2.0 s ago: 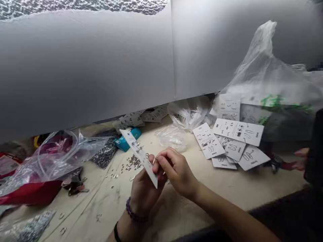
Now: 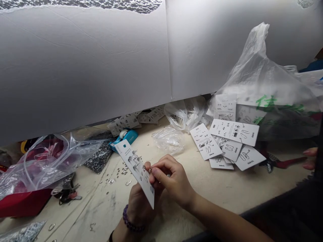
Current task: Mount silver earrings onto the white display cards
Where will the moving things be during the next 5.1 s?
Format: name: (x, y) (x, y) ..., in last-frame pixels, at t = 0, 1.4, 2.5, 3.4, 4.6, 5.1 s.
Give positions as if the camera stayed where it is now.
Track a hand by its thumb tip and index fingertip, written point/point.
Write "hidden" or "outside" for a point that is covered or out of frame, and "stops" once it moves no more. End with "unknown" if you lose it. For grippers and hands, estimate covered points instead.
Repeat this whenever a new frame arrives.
white earring display card: (136, 171) (136, 172) (140, 166) (137, 164) (139, 161) (142, 170)
left hand: (152, 175)/(149, 169) (154, 176)/(149, 172) (155, 172)/(150, 165) (150, 168)/(148, 164) (148, 165)/(147, 159) (145, 171)/(146, 166)
right hand: (152, 169)/(150, 172) (152, 173)/(153, 174) (165, 142)/(166, 139) (172, 141)/(171, 145) (156, 159)/(155, 166) (150, 169)/(145, 172)

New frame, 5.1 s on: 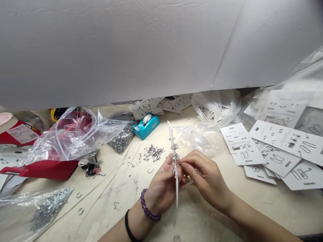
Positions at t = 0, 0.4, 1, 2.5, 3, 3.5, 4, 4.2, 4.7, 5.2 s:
white earring display card: (174, 163) (174, 163) (179, 166) (171, 147) (135, 127) (137, 138) (147, 143) (149, 144) (161, 150) (160, 151)
small silver earring: hidden hidden hidden hidden hidden hidden (182, 163) (178, 164) (170, 161) (169, 161)
left hand: (179, 166)/(178, 159) (178, 167)/(178, 160) (181, 170)/(180, 162) (172, 157)/(173, 153) (132, 140)/(136, 139) (129, 147)/(138, 144) (139, 151)/(146, 150) (142, 152)/(147, 151) (158, 160)/(158, 157) (163, 165)/(158, 157)
right hand: (185, 164)/(178, 166) (184, 167)/(180, 168) (186, 169)/(181, 171) (199, 149)/(197, 154) (201, 140)/(208, 151) (190, 165)/(188, 167) (184, 160)/(184, 165) (181, 160)/(183, 167) (173, 159)/(172, 166) (171, 161)/(173, 162)

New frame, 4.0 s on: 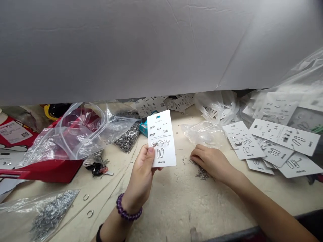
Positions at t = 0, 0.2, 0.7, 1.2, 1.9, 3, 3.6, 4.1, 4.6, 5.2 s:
white earring display card: (161, 139) (164, 141) (175, 146) (172, 147) (169, 144) (172, 148) (171, 150) (162, 145) (144, 137) (159, 153)
small silver earring: (191, 159) (190, 159) (184, 157) (181, 157) (185, 160) (183, 160) (184, 166) (171, 163) hidden hidden
left hand: (156, 147)/(159, 147) (159, 148)/(161, 148) (173, 155)/(170, 153) (178, 160)/(170, 153) (171, 155)/(165, 150) (175, 159)/(167, 153) (183, 164)/(174, 152) (174, 155)/(168, 148) (155, 147)/(150, 143) (166, 164)/(168, 166)
right hand: (193, 156)/(193, 161) (194, 155)/(195, 162) (188, 154)/(185, 161) (183, 156)/(184, 158) (187, 157)/(181, 155) (186, 158)/(182, 153) (185, 164)/(182, 161) (186, 155)/(181, 153) (174, 146)/(172, 150) (174, 164)/(176, 167)

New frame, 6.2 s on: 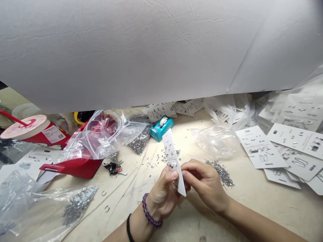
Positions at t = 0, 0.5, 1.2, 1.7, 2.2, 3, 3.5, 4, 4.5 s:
white earring display card: (174, 161) (175, 162) (175, 162) (174, 156) (176, 148) (177, 149) (184, 150) (184, 152) (186, 153)
left hand: (179, 171)/(184, 171) (180, 172)/(185, 174) (178, 174)/(178, 165) (177, 169)/(177, 161) (179, 161)/(179, 154) (175, 160)/(180, 152) (185, 159)/(186, 154) (188, 162)/(189, 159) (190, 162)/(190, 159)
right hand: (182, 175)/(177, 174) (182, 176)/(182, 176) (210, 159)/(218, 172) (212, 139)/(211, 143) (216, 134)/(212, 138) (220, 145)/(220, 152) (195, 165)/(189, 164) (196, 164)/(189, 167) (196, 164)/(192, 169)

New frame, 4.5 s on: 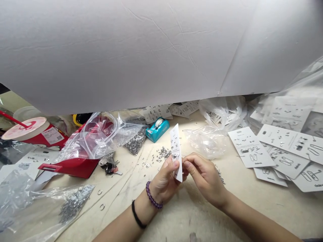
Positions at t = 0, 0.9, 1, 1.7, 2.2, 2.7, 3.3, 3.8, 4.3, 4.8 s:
white earring display card: (177, 152) (177, 153) (178, 153) (191, 158) (209, 183) (207, 173) (193, 146) (274, 125) (252, 157) (252, 157)
small silver earring: hidden hidden hidden (194, 172) hidden hidden (202, 164) hidden hidden hidden
left hand: (180, 160)/(181, 157) (178, 162)/(180, 160) (180, 163)/(182, 160) (182, 159)/(187, 152) (178, 164)/(182, 157) (182, 164)/(180, 160) (184, 159)/(183, 155) (186, 159)/(187, 157) (177, 160)/(182, 161) (183, 168)/(190, 168)
right hand: (185, 162)/(182, 167) (186, 165)/(181, 167) (186, 166)/(182, 168) (214, 142)/(213, 146) (209, 166)/(202, 157) (220, 169)/(213, 164) (204, 145)/(199, 148) (282, 127)/(279, 125) (204, 119)/(204, 121) (182, 114)/(181, 116)

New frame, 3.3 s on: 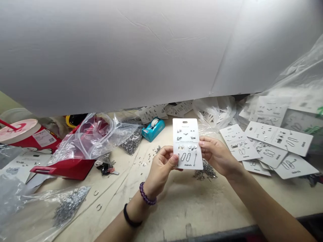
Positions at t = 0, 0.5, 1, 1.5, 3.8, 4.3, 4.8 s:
white earring display card: (187, 144) (258, 121) (239, 150) stops
white earring display card: hidden hidden hidden (178, 114) (174, 149) stops
left hand: (179, 155)/(177, 152) (181, 155)/(181, 154) (172, 156)/(177, 157) (177, 163)/(184, 164) (169, 148)/(172, 145) (170, 150)/(173, 147) (169, 148)/(172, 144)
right hand: (196, 142)/(192, 144) (262, 123)/(259, 121) (196, 118)/(197, 120) (176, 114)/(175, 116) unknown

